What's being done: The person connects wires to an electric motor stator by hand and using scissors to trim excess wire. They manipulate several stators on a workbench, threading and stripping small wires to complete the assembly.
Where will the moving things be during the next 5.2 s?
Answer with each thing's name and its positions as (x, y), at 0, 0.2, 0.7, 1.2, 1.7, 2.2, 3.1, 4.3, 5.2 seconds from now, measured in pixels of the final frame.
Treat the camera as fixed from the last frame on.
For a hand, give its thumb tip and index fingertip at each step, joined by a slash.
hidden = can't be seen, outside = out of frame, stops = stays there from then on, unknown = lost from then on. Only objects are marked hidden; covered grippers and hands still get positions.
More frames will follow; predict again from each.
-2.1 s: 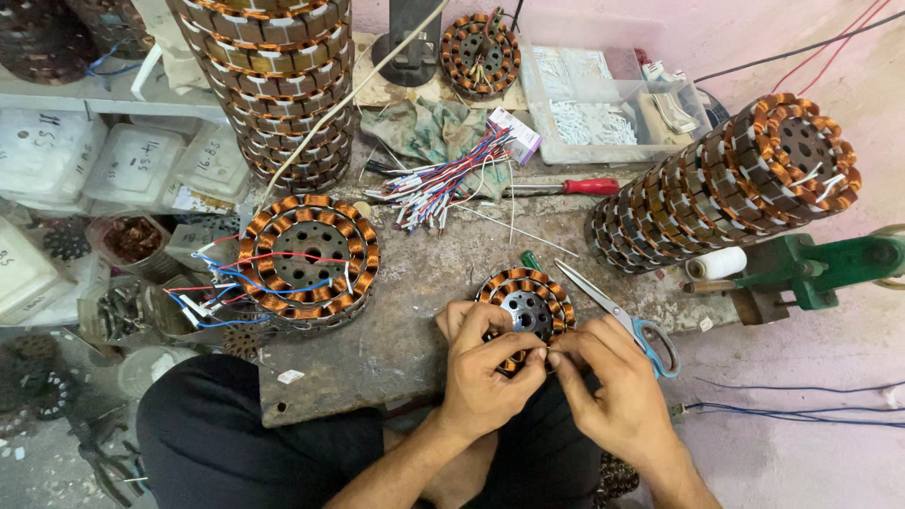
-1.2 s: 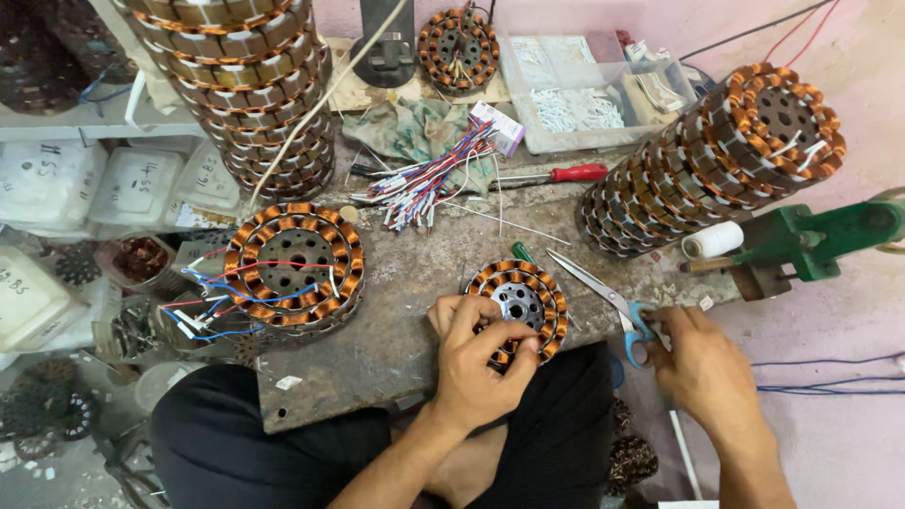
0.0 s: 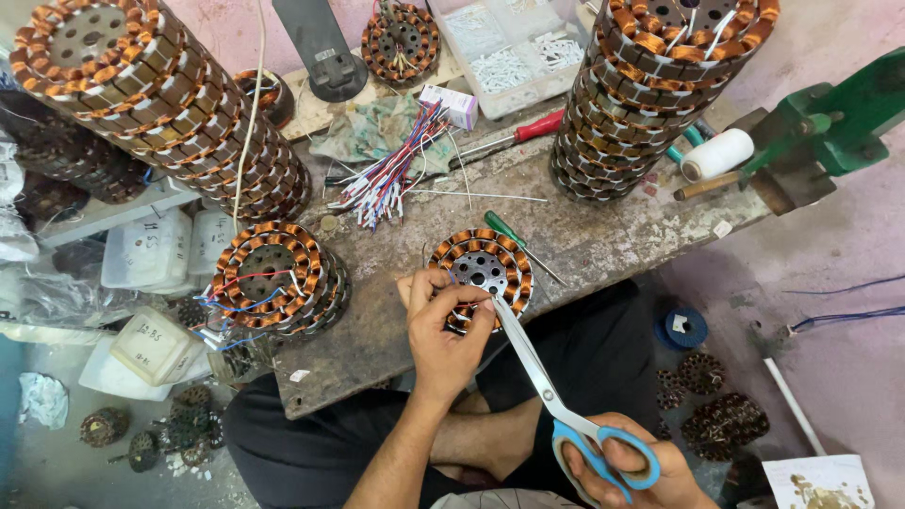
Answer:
blue-handled scissors: (554, 403) (549, 397) (573, 386) (598, 234) (608, 236) stops
copper-wound stator with shiny hub and lead wires: (479, 277) (480, 276) (477, 280) (471, 281) (460, 274) (458, 273) (462, 277) (465, 275) (480, 290)
left hand: (487, 305)/(483, 297) (488, 303)/(483, 296) (487, 306)/(483, 297) (479, 311)/(474, 306) (478, 309)/(470, 299) (477, 311)/(468, 302) (478, 315)/(472, 304) (479, 311)/(470, 304) (483, 347)/(407, 265)
right hand: (619, 434)/(582, 463) (613, 440)/(578, 464) (639, 426)/(603, 452) (602, 272)/(592, 256) (491, 306)/(488, 293) (493, 302)/(477, 287) (504, 324)/(486, 305) (503, 299)/(499, 286) (502, 355)/(517, 241)

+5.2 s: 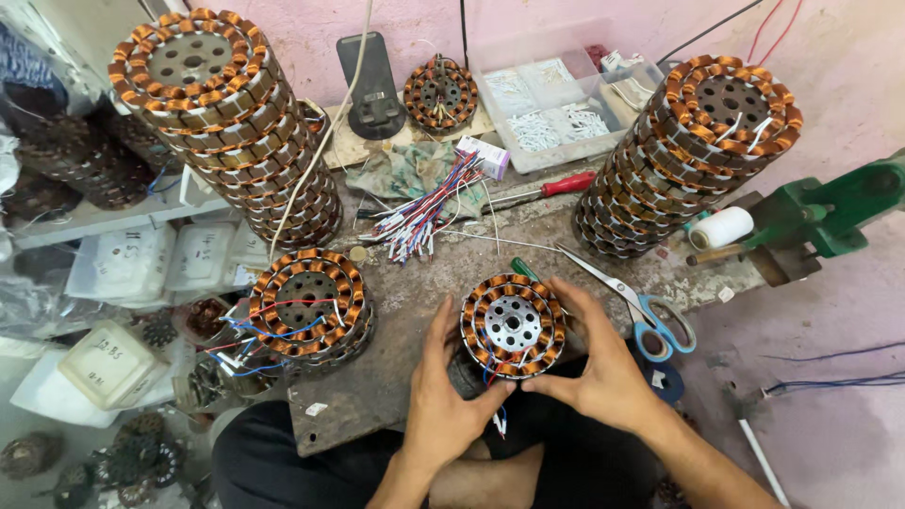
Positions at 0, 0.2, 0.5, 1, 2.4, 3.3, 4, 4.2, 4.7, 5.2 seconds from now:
left hand: (513, 381)/(446, 291) (526, 392)/(447, 317) (487, 386)/(427, 342) (552, 425)/(555, 389) (521, 290)/(525, 267) (474, 294)/(477, 284) (520, 351)/(526, 335) (522, 357)/(531, 342) (530, 353)/(535, 344) (535, 359)/(536, 339)
right hand: (528, 391)/(552, 281) (552, 372)/(538, 259) (556, 381)/(599, 326) (564, 435)/(571, 399) (555, 283)/(558, 260) (552, 395)/(537, 383) (559, 353)/(550, 337) (552, 339)/(554, 326) (561, 341)/(559, 331) (558, 325)/(559, 316)

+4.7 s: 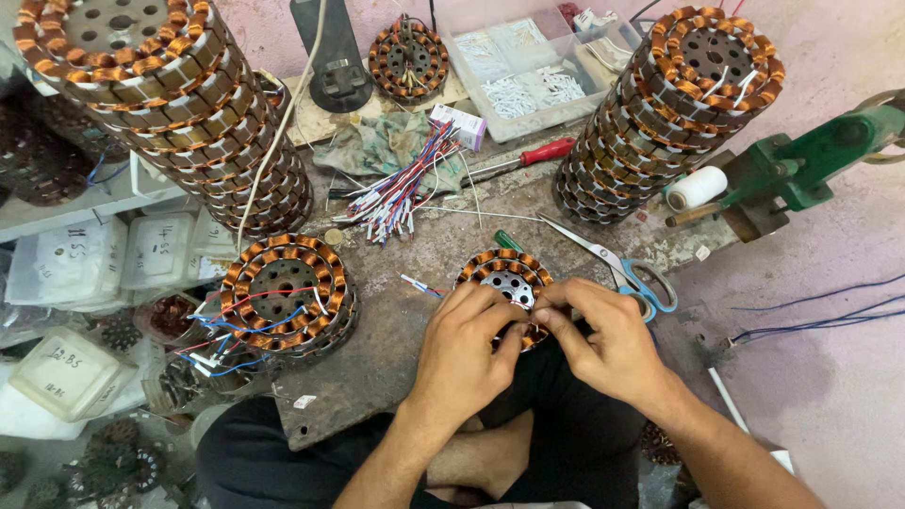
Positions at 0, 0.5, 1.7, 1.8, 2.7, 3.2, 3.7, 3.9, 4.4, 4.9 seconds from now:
left hand: (517, 329)/(521, 319) (522, 335)/(521, 315) (507, 318)/(499, 305) (507, 318)/(500, 307) (503, 318)/(500, 302) stops
right hand: (546, 313)/(543, 304) (542, 298)/(543, 289) (585, 320)/(556, 314) (573, 330)/(571, 321) (528, 297)/(531, 289) (532, 303)/(536, 294) (532, 318)/(534, 306) (537, 316)/(539, 306) (533, 306)/(536, 293) (534, 320)/(535, 307)

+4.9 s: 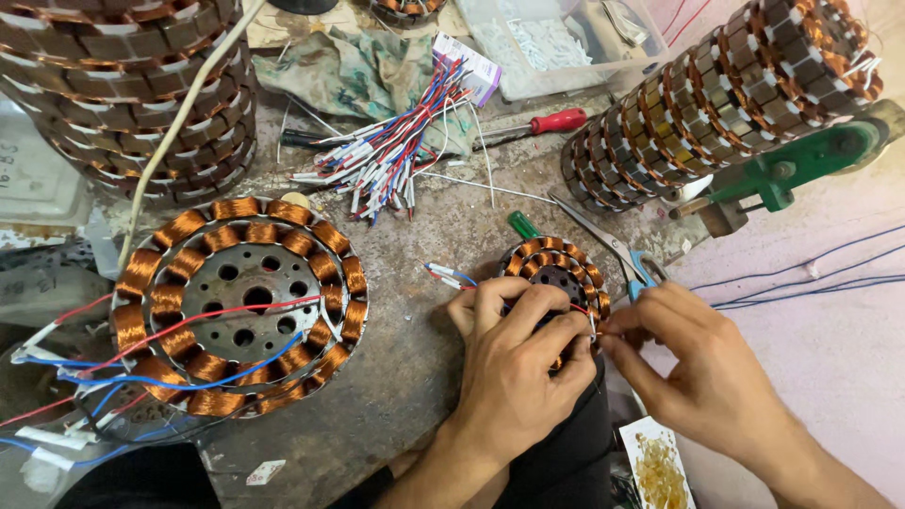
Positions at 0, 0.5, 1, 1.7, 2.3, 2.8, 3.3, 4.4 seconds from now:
blue-handled scissors: (619, 250) (619, 250) (619, 250) (619, 250) (619, 250) (619, 250) (619, 250) (589, 453)
copper-wound stator with shiny hub and lead wires: (553, 293) (553, 292) (557, 292) (556, 289) (558, 290) (561, 291) (562, 297) (583, 303)
right hand: (609, 345)/(613, 330) (609, 364)/(615, 349) (614, 364)/(621, 352) (613, 352)/(621, 337) (606, 347)/(613, 334) (614, 347)/(622, 335) (626, 311)/(633, 301) (661, 485)/(586, 497)

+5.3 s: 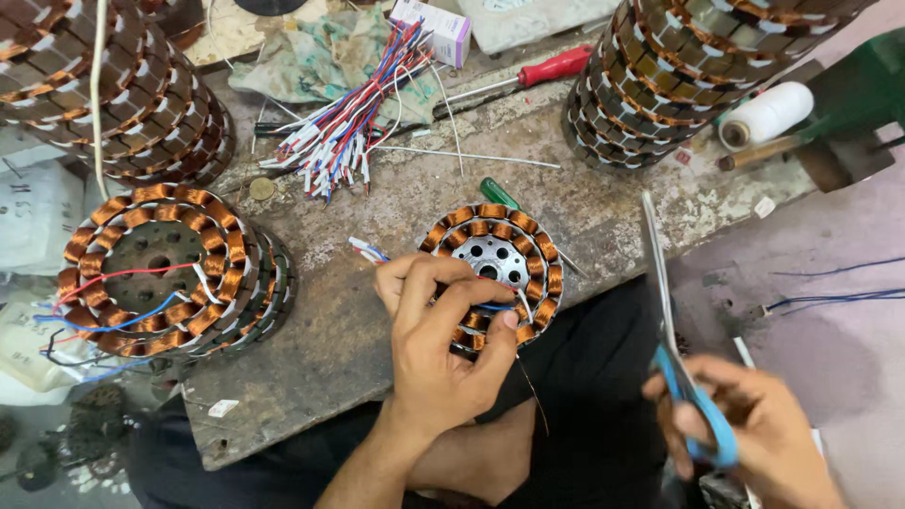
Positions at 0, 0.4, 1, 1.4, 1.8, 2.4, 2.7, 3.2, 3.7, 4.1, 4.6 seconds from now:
blue-handled scissors: (670, 353) (648, 225) (659, 229) stops
copper-wound stator with shiny hub and lead wires: (489, 271) (488, 280) (484, 280) (489, 280) (483, 285) (487, 283) (485, 282) (484, 283) (488, 284) (488, 281) (489, 291)
left hand: (507, 319)/(502, 302) (502, 328)/(491, 311) (501, 341)/(487, 315) (504, 344)/(492, 316) (500, 342)/(489, 324) (501, 340)/(492, 322) (501, 339)/(490, 319) (502, 343)/(489, 321) (500, 343)/(492, 325) (501, 341)/(493, 325) (430, 341)/(426, 324)
right hand: (684, 419)/(661, 395) (644, 288)/(630, 264) (530, 325)/(514, 307) (553, 348)/(515, 322) (548, 320)/(543, 311) (543, 310)/(542, 296) (541, 329)/(531, 306) (549, 327)/(541, 308) (546, 329)/(515, 314) (543, 322)/(530, 303) (557, 341)/(546, 309)

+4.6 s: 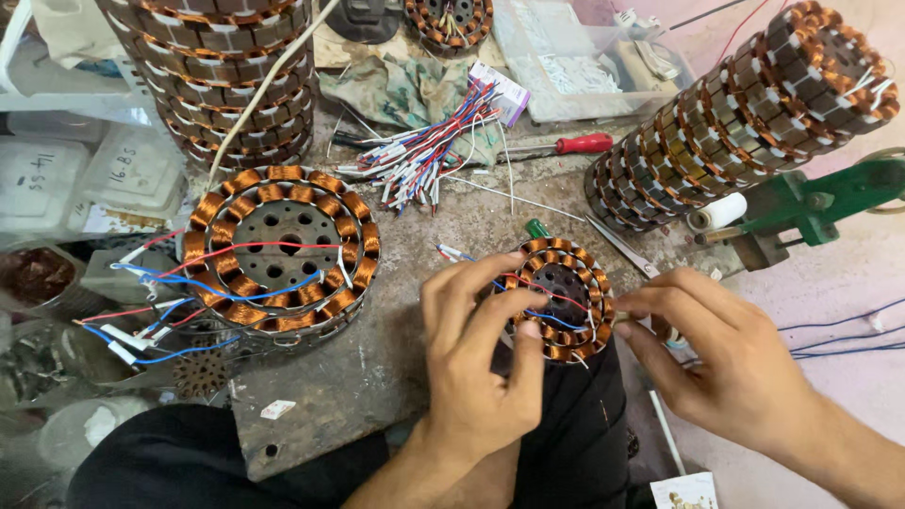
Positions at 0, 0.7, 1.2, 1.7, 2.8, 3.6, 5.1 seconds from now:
left hand: (530, 327)/(535, 309) (520, 394)/(537, 369) (515, 399)/(526, 378) (530, 412)/(557, 387) (579, 356)/(589, 338) (580, 356)/(581, 340) (585, 362)/(583, 344)
right hand: (625, 336)/(620, 307) (528, 384)/(538, 368) (532, 404)/(560, 371) (570, 392)/(573, 378) (599, 391)/(603, 360) (611, 340)/(605, 328) (643, 358)/(608, 346)

